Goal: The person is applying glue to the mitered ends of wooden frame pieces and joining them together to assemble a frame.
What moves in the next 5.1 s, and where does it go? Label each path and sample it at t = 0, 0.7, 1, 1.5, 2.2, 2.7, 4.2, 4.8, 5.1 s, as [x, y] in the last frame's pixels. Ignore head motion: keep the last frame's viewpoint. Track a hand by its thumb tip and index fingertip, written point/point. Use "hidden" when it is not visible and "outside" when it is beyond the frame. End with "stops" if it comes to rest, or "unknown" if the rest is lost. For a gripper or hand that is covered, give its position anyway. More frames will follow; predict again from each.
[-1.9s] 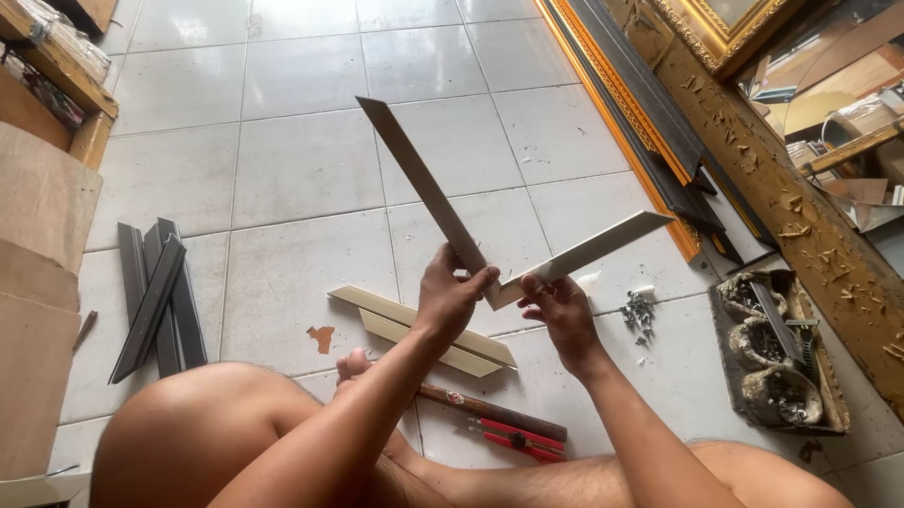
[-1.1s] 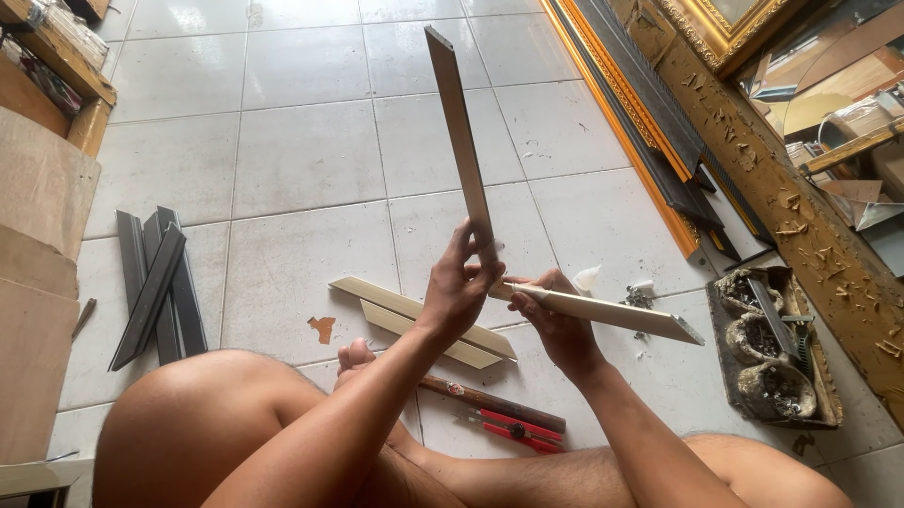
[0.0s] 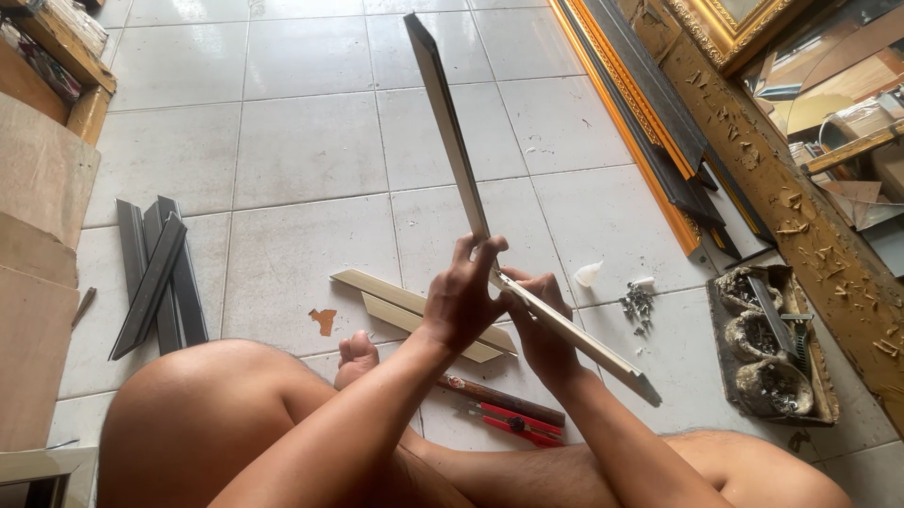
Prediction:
small white glue bottle: [588, 275] [587, 273] [557, 265] [546, 279] [537, 289] [538, 288] [550, 275] [548, 283] [548, 284]
right hand: [503, 292]/[514, 294] [580, 281]/[587, 267] [537, 268]/[531, 269] [525, 288]/[525, 283] [517, 299]/[524, 294] [520, 299]/[525, 293] [531, 280]/[533, 274] [529, 288]/[532, 280] [532, 289]/[531, 280]

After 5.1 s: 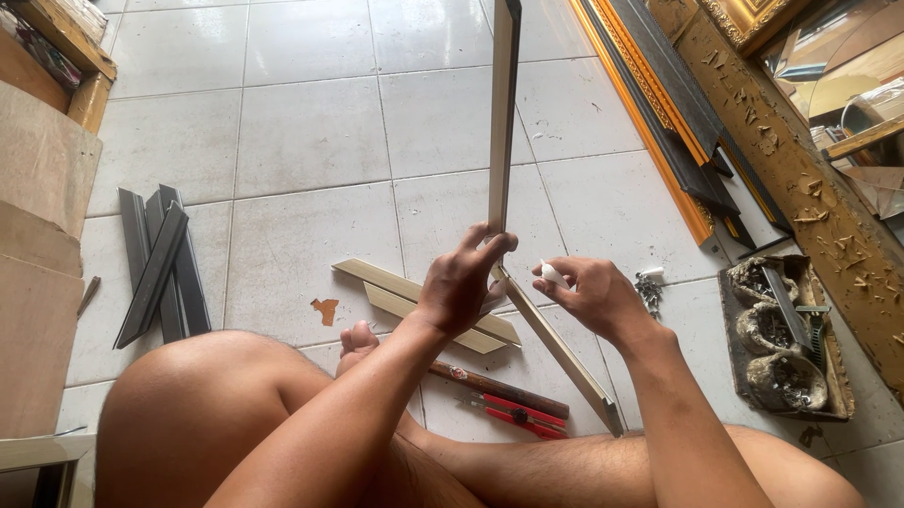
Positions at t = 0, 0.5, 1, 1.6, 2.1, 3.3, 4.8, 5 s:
L-shaped cream frame corner: [500, 268] [499, 268] [499, 268] [506, 259] [512, 251] [513, 250] [513, 245] [521, 251]
small white glue bottle: [552, 274] [551, 275] [550, 276] [553, 262] [557, 265] [562, 265] [611, 275] [611, 275]
left hand: [489, 282]/[513, 247] [489, 283]/[514, 249] [490, 283]/[514, 248] [507, 282]/[509, 240] [526, 287]/[501, 236] [527, 284]/[498, 235] [522, 284]/[495, 232] [533, 289]/[501, 236]
right hand: [536, 279]/[536, 270] [535, 281]/[535, 270] [536, 283]/[535, 269] [535, 270]/[534, 265] [534, 268]/[539, 270] [542, 268]/[548, 272] [626, 286]/[636, 247] [575, 232]/[599, 210]

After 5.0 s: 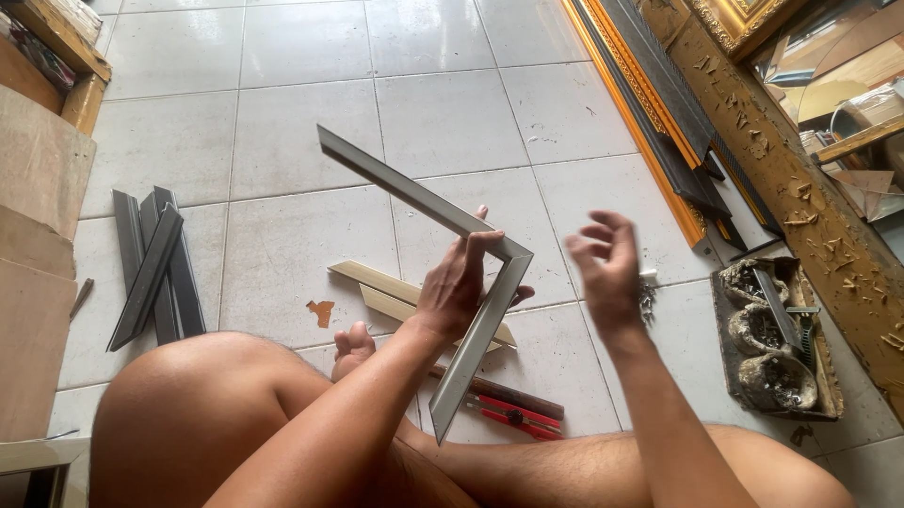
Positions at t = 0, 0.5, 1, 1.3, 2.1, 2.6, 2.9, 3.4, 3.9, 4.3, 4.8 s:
L-shaped cream frame corner: [516, 254] [511, 260] [513, 257] [511, 257] [487, 267] [503, 271] [492, 274] [502, 262] stops
long cream mitered frame strip: [414, 295] [414, 295] [414, 295] [414, 295] [414, 295] [414, 295] [414, 295] [414, 295] [414, 297] [417, 280] [446, 284]
left hand: [528, 292]/[496, 239] [474, 286]/[511, 246] [522, 293]/[499, 244] [485, 291]/[508, 243] [508, 289]/[496, 241] [472, 237]/[456, 235] [455, 247]/[435, 249] [476, 274]/[462, 255] [473, 327]/[484, 312] [494, 275]/[486, 270] [497, 270]/[481, 274]
right hand: [568, 235]/[592, 213] [509, 255]/[541, 226] [570, 226]/[564, 237] [511, 247]/[526, 240] [524, 257]/[508, 244] [552, 247]/[541, 254] [524, 292]/[501, 273] [531, 273]/[521, 263] [518, 283]/[517, 275] [517, 269]/[515, 258] [558, 257]/[575, 252]

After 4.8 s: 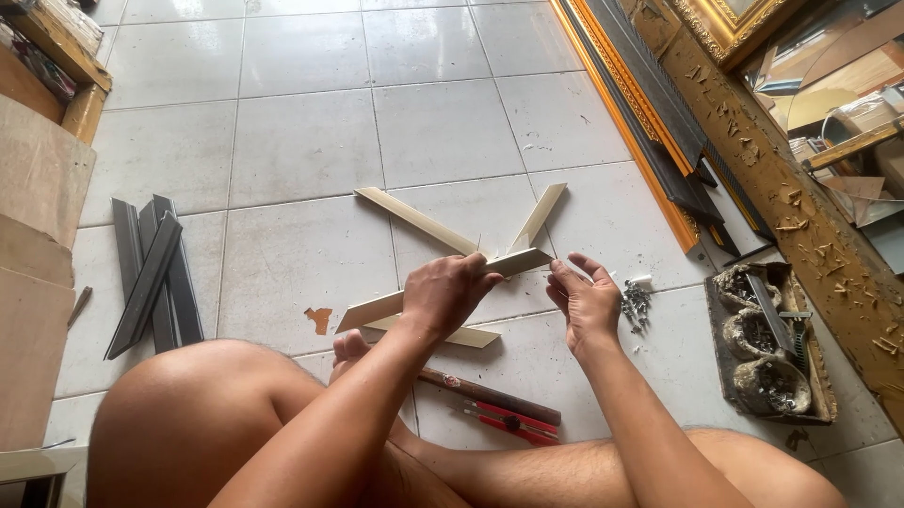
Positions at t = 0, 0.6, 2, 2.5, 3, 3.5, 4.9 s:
long cream mitered frame strip: [442, 288] [441, 284] [419, 259] stops
short cream mitered frame strip: [451, 333] [451, 333] [423, 300] [482, 216] stops
left hand: [493, 275]/[478, 279] [496, 272]/[487, 265] [460, 318]/[470, 315] [495, 242]/[471, 247] [487, 265]/[488, 247] [499, 275]/[495, 256] [497, 268]/[495, 253]
right hand: [554, 262]/[571, 257] [522, 262]/[533, 252] [489, 298]/[487, 308] [508, 273]/[494, 270] [495, 294]/[501, 279] [494, 283]/[504, 273] [490, 289]/[492, 294]

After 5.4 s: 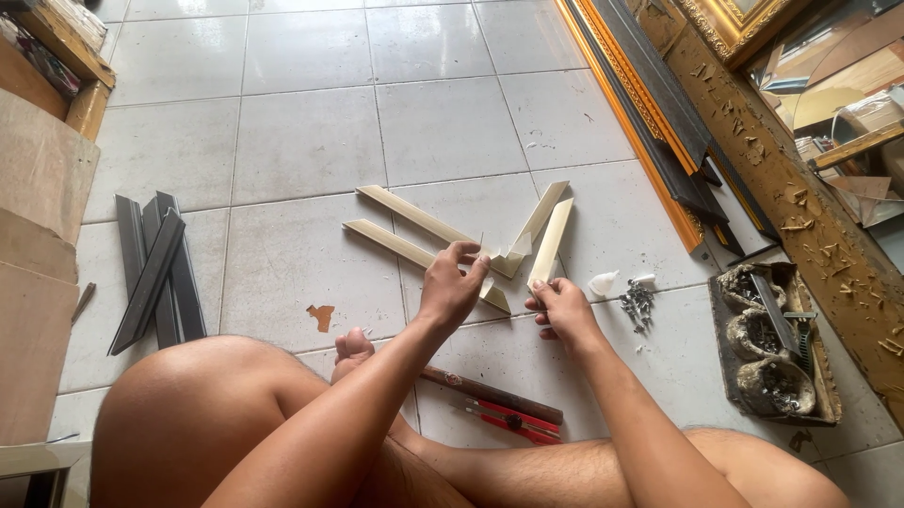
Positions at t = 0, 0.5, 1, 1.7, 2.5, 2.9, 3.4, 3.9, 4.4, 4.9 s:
short cream mitered frame strip: [551, 244] [529, 236] stops
left hand: [487, 258]/[479, 248] [488, 315]/[499, 282] [508, 311]/[507, 289] stops
right hand: [535, 282]/[537, 289] [535, 278]/[539, 289] [528, 282]/[532, 297] [529, 280]/[533, 308] stops

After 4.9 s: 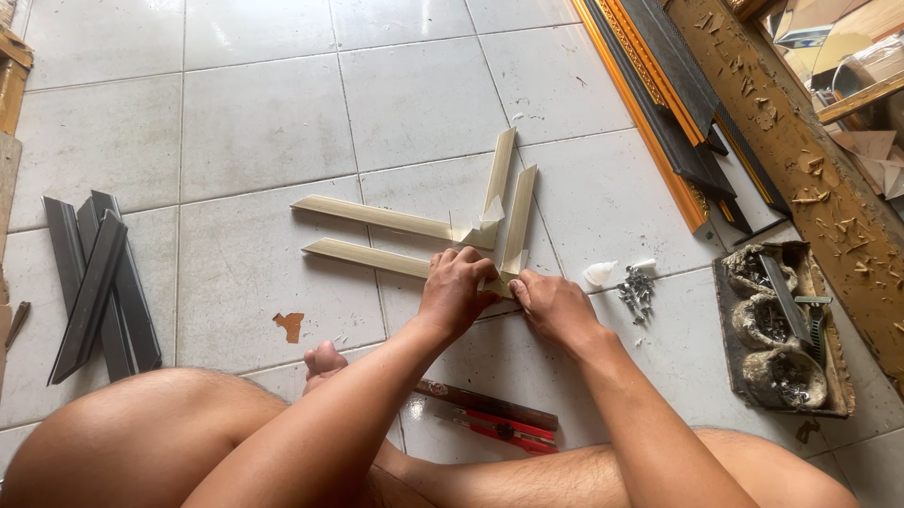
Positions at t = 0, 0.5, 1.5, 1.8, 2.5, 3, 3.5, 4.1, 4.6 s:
left hand: [493, 300]/[491, 282] [494, 300]/[495, 276] [498, 301]/[516, 291] [498, 300]/[514, 295] [498, 300]/[513, 293] [498, 303]/[514, 293] [499, 301]/[515, 287] [493, 297]/[491, 274] [492, 298]/[491, 276]
right hand: [518, 277]/[526, 298] [515, 279]/[526, 297] [517, 294]/[515, 308] [532, 304]/[529, 305] [519, 302]/[509, 312] [515, 300]/[513, 306] [518, 292]/[517, 297] [519, 274]/[514, 298] [516, 278]/[521, 304]

